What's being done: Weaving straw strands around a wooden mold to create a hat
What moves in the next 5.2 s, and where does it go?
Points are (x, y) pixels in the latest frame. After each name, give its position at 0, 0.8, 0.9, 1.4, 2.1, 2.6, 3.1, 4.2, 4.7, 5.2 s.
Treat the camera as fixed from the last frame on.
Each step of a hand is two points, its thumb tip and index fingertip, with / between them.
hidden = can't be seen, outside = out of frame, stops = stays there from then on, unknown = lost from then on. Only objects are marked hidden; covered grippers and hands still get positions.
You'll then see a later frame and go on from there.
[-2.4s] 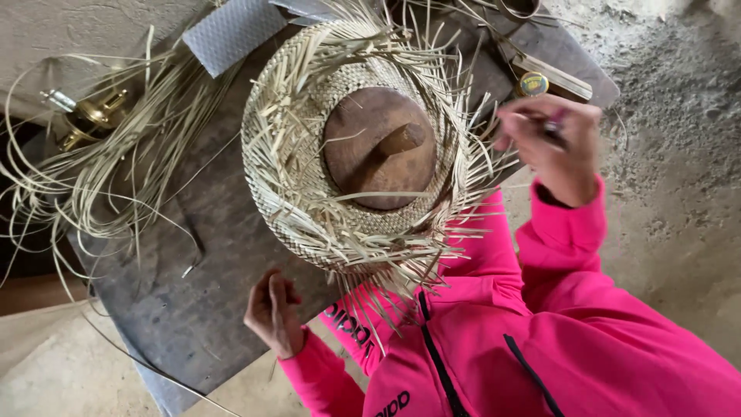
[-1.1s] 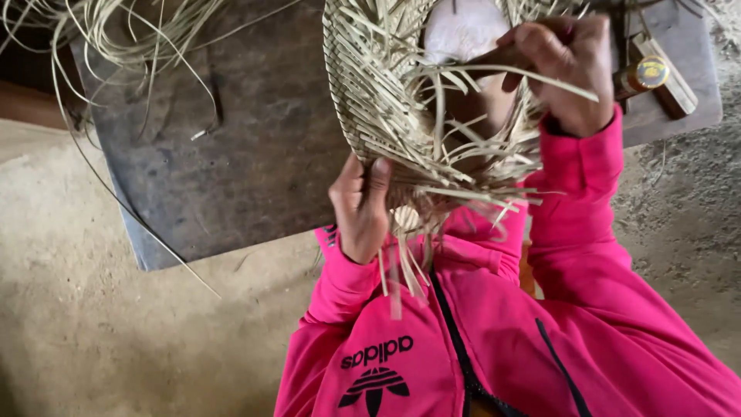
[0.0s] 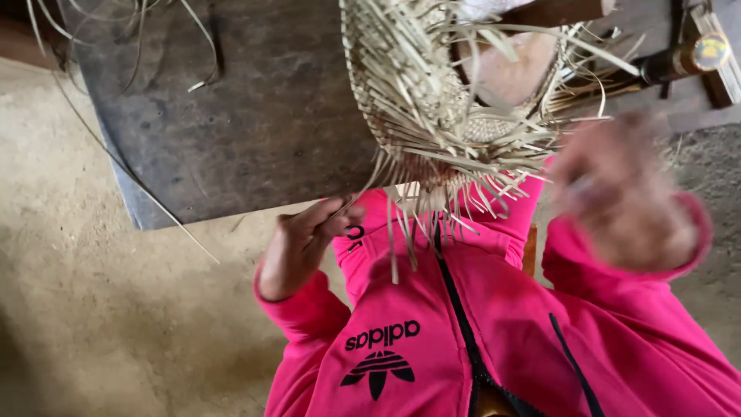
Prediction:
woven straw hat on wooden mold: (463, 81) (460, 67) (458, 66) (460, 65) (458, 64) (453, 69) (459, 76) (454, 67) (449, 71) (446, 73)
small metal tool with purple handle: (579, 188) (444, 168) (452, 168) (449, 170) (442, 169) (442, 168) hidden hidden hidden hidden
left hand: (343, 220)/(356, 207) (376, 145)/(375, 148) (367, 146)/(372, 156) (369, 149)/(372, 154) (365, 139)/(362, 149) (366, 139)/(364, 147) (393, 168)/(387, 141) (388, 158)/(396, 161) (398, 161)/(404, 168) (393, 159)/(401, 167)
right hand: (604, 183)/(567, 179) (429, 160)/(433, 148) (426, 158)/(432, 150) (432, 157)/(438, 156) (429, 159)/(433, 159) (426, 159)/(437, 160) (446, 208)/(434, 189) (446, 164)/(420, 165) (441, 163)/(418, 166) (443, 163)/(416, 169)

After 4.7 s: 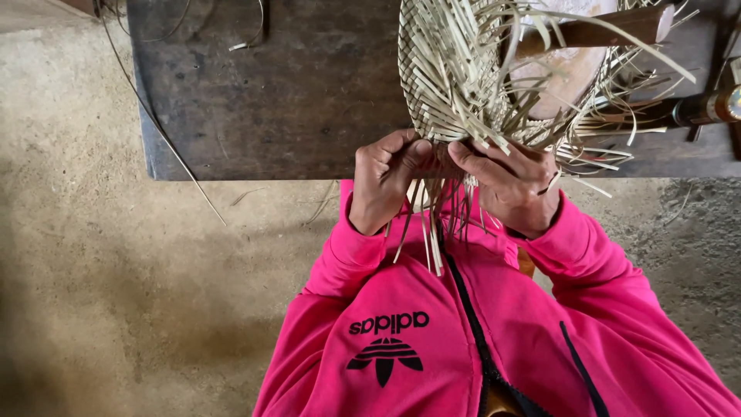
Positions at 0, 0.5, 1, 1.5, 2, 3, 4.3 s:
left hand: (435, 144)/(438, 153) (432, 140)/(437, 150) (423, 142)/(431, 150) (430, 145)/(437, 152) (400, 160)/(416, 150) (412, 138)/(408, 139) (413, 143)/(409, 136)
right hand: (477, 153)/(454, 152) (481, 153)/(452, 154) (472, 154)/(448, 154) (465, 152)/(451, 154) (458, 154)/(447, 153) (451, 154)/(442, 152) (452, 160)/(433, 149)

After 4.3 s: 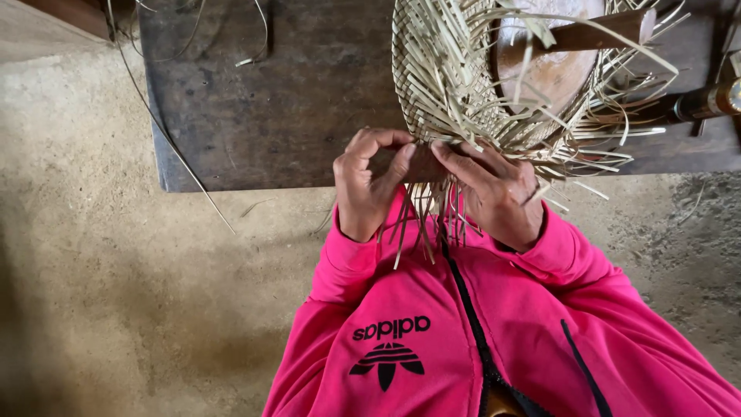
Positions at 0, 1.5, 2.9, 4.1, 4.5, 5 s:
left hand: (411, 147)/(408, 140) (417, 149)/(373, 121) (428, 151)/(414, 134) (425, 154)/(424, 146) (401, 167)/(410, 163) (386, 196)/(388, 197)
right hand: (451, 162)/(431, 152) (535, 186)/(500, 170) (467, 161)/(452, 169) (450, 158)/(438, 160) (450, 161)/(444, 162) (446, 165)/(435, 164)

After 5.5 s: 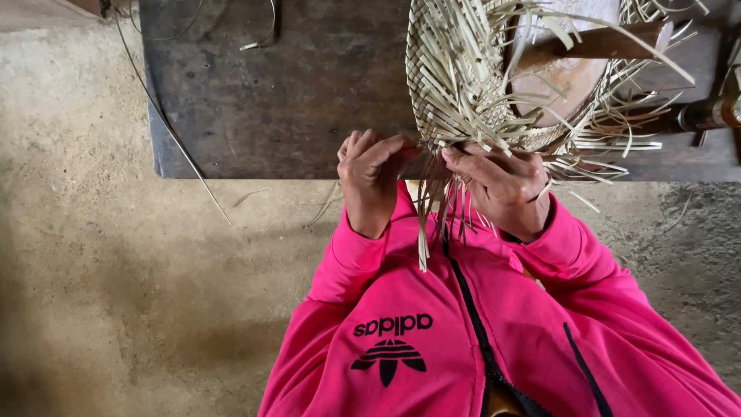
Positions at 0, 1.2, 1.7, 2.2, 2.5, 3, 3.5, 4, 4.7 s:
woven straw hat on wooden mold: (509, 70) (513, 69) (507, 76) (514, 69) (509, 68) (508, 70) (500, 73) stops
left hand: (412, 145)/(415, 147) (423, 150)/(403, 131) (430, 149)/(383, 122) (433, 147)/(406, 125) (439, 149)/(416, 125) (441, 150)/(427, 129) (436, 152)/(425, 137) (424, 152)/(418, 137) (426, 157)/(418, 140)
right hand: (458, 164)/(449, 161) (473, 171)/(444, 156) (559, 188)/(519, 169) (477, 183)/(465, 184) (482, 166)/(469, 174) (483, 165)/(463, 176) (473, 164)/(456, 166) (469, 163)/(451, 164) (470, 175)/(436, 165)

